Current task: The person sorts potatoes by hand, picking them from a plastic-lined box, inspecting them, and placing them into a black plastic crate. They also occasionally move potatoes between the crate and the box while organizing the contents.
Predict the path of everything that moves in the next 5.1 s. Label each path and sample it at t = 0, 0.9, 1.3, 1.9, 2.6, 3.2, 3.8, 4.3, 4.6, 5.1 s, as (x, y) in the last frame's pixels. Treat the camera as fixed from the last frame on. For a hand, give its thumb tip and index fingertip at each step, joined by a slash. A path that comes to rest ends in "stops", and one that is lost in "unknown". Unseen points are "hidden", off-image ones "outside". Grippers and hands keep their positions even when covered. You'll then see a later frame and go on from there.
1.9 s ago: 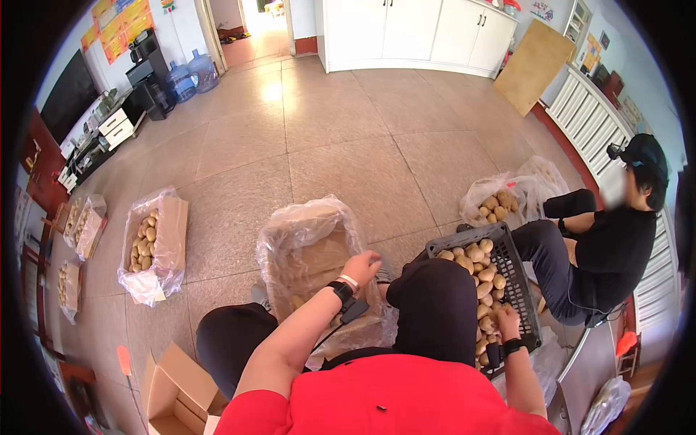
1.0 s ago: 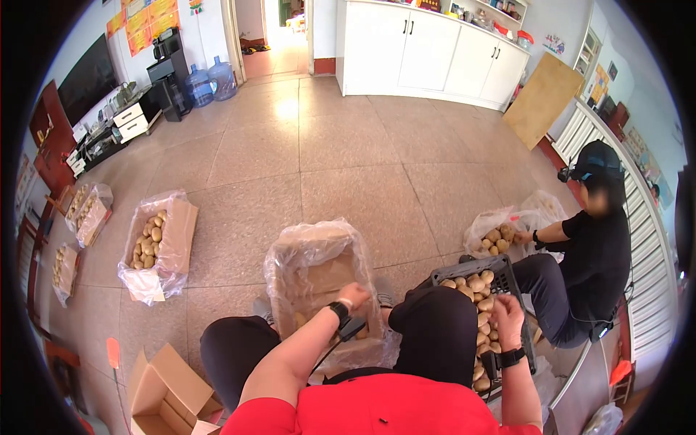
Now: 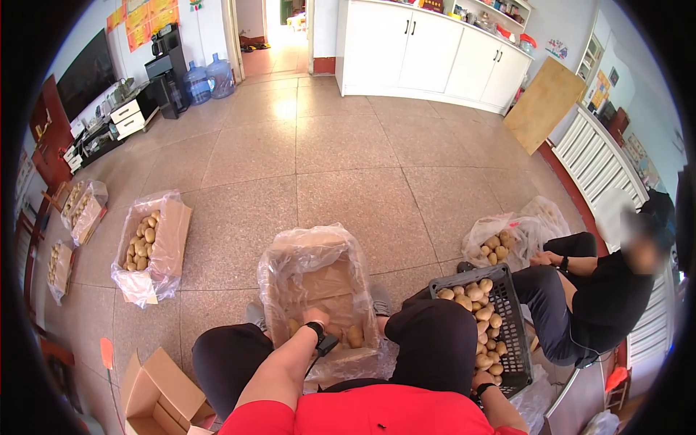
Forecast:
round brown potato: hidden (476, 376) (501, 348) (421, 301) (335, 334) stops
oval yellow-brown potato: hidden hidden hidden hidden hidden hidden hidden hidden (486, 343) (440, 269)
left hand: (325, 314)/(319, 316) (366, 294)/(364, 292) (401, 278)/(404, 276) (436, 298)/(436, 287) (338, 354)/(338, 346) (320, 356)/(320, 347) (320, 349)/(319, 339) (320, 341)/(319, 331) (321, 351)/(319, 339) (394, 278)/(388, 265)
right hand: (469, 376)/(477, 378) (473, 379)/(481, 372) (504, 357)/(511, 340) (436, 322)/(449, 300) (470, 383)/(481, 373) (469, 395)/(482, 372) (465, 397)/(475, 379) (475, 377)/(482, 376) (482, 346)/(487, 347) (443, 275)/(454, 268)

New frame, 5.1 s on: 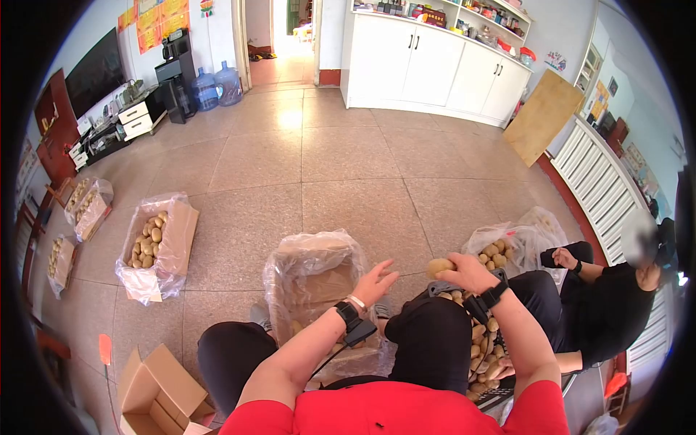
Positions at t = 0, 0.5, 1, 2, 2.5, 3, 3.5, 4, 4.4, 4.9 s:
oval yellow-brown potato: (438, 268) (396, 278) (326, 339) hidden hidden hidden hidden hidden hidden hidden
oblong tan potato: hidden hidden hidden hidden hidden (474, 293) (398, 262) (348, 330) (362, 338) hidden
left hand: (396, 276)/(390, 265) (407, 286)/(403, 270) (342, 344)/(336, 339) (319, 354)/(319, 344) (328, 340)/(321, 332) (379, 286)/(375, 282) (392, 265)/(401, 259) (358, 327)/(349, 328) (369, 336)/(366, 336) (366, 340)/(355, 326)
right hand: (441, 273)/(451, 267) (417, 269)/(414, 261) (474, 351)/(481, 344) (468, 385)/(484, 375) (472, 381)/(484, 374) (479, 293)/(492, 283) (400, 271)/(405, 255) (472, 312)/(478, 311) (474, 363)/(484, 361) (474, 365)/(481, 366)

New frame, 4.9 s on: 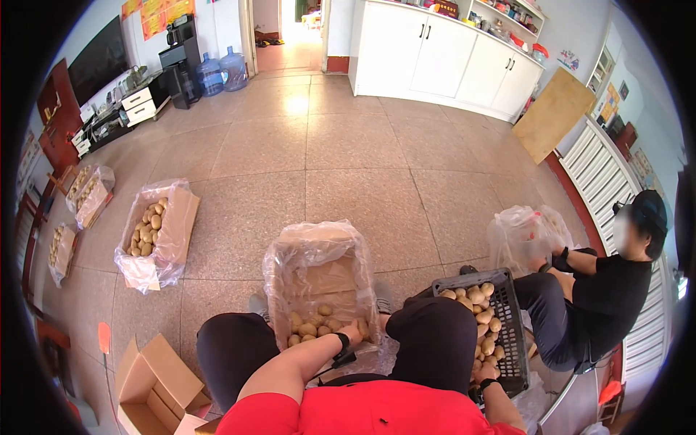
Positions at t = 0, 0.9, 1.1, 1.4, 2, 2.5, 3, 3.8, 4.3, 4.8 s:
oval tan potato: hidden hidden (477, 343) (472, 276) (397, 267) (341, 328) hidden hidden hidden hidden
yellow-brown potato: hidden hidden hidden hidden hidden hidden hidden hidden (487, 330) (406, 256)
left hand: (366, 336)/(356, 321) (352, 306)/(349, 294) (362, 294)/(361, 288) (379, 279)/(378, 274) (395, 265)/(399, 257) (352, 329)/(344, 329) (333, 347)/(330, 344) (333, 350)/(330, 344) (360, 311)/(358, 303) (395, 253)/(399, 252)
right hand: (474, 366)/(481, 367) (467, 364)/(470, 363) (475, 343)/(476, 352) (469, 280)/(473, 283) (402, 285)/(394, 271) (467, 308)/(470, 308) (459, 386)/(466, 384) (445, 389)/(455, 388) (486, 330)/(489, 329) (407, 265)/(409, 245)

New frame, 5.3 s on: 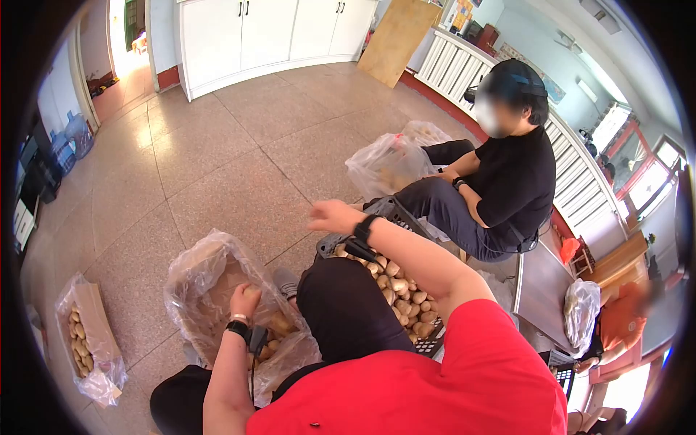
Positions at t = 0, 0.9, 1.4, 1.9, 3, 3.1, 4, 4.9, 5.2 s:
round yellow-brown potato: hidden hidden hidden hidden hidden hidden hidden (292, 230) (259, 262)
left hand: (259, 292)/(250, 284) (246, 345)/(230, 339) (237, 350)/(230, 349) (232, 344)/(227, 343) (255, 346)/(250, 338) (258, 343)/(253, 336) (268, 354)/(264, 347) (246, 256)/(256, 253) (245, 247)/(263, 244)
right hand: (311, 228)/(315, 217) (415, 305)/(421, 301) (421, 310)/(429, 303) (423, 308)/(429, 303) (422, 312)/(426, 308) (422, 313)/(428, 308) (419, 314)/(426, 309) (297, 237)/(287, 222) (264, 266)/(253, 253)

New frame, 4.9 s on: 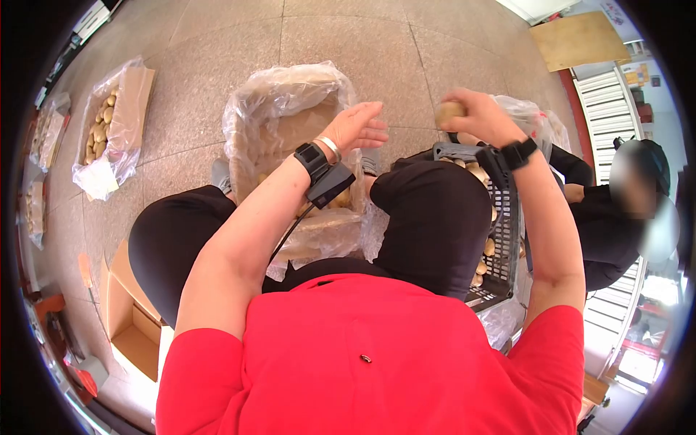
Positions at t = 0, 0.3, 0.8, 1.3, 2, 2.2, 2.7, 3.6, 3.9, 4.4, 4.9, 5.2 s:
round yellow-brown potato: (449, 114) (391, 118) (332, 192) (332, 202) hidden hidden hidden hidden hidden hidden hidden hidden
oblong yellow potato: hidden hidden hidden hidden (457, 257) (457, 255) (471, 233) (328, 139) (281, 183) (268, 182) hidden hidden
left hand: (378, 102)/(381, 108) (392, 92)/(406, 103) (338, 196)/(336, 191) (336, 211)/(333, 197) (338, 197)/(335, 186) (338, 181)/(335, 170) (368, 140)/(365, 133) (335, 133)/(330, 140) (289, 186)/(276, 182) (273, 213)/(270, 207) (266, 215)/(265, 201) (268, 219)/(269, 205)
right hand: (451, 125)/(448, 102) (397, 126)/(389, 104) (477, 196)/(479, 193) (453, 278)/(461, 277) (455, 262)/(461, 263) (451, 263)/(463, 260) (468, 241)/(474, 239) (467, 122)/(463, 121) (470, 234)/(476, 230) (451, 273)/(460, 271) (443, 291)/(448, 290) (440, 297)/(443, 294)

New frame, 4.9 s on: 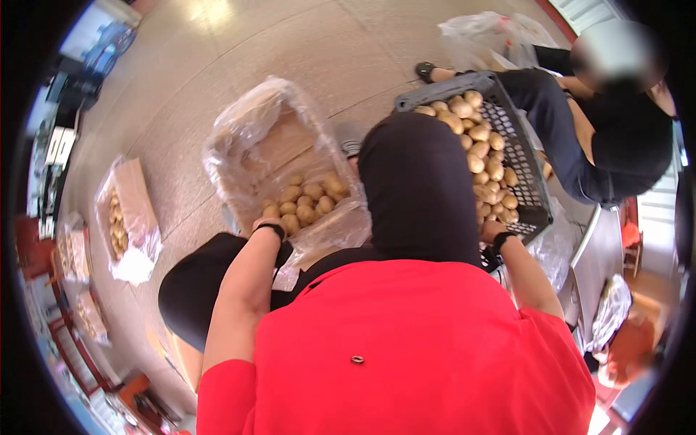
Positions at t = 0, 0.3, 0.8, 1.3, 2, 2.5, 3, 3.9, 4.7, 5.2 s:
oval tan potato: hidden hidden (482, 200) (458, 78) (305, 151) (309, 202) hidden hidden hidden hidden
long tan potato: hidden hidden hidden hidden hidden hidden (479, 204) (444, 70) (306, 179) (288, 196)
left hand: (280, 234)/(276, 222) (279, 238)/(278, 225) (286, 225)/(284, 217) (315, 149)/(312, 144) (301, 139)/(306, 139) (315, 212)/(313, 206) (298, 196)/(296, 191) (320, 113)/(321, 106) (312, 175)/(311, 176) (299, 198)/(292, 188)
right hand: (478, 241)/(484, 237) (475, 249)/(478, 244) (475, 216)/(480, 220) (453, 97)/(456, 94) (418, 81)/(418, 70) (500, 198)/(508, 200) (477, 200)/(489, 188) (444, 86)/(444, 63) (475, 130)/(482, 126) (494, 214)/(504, 213)

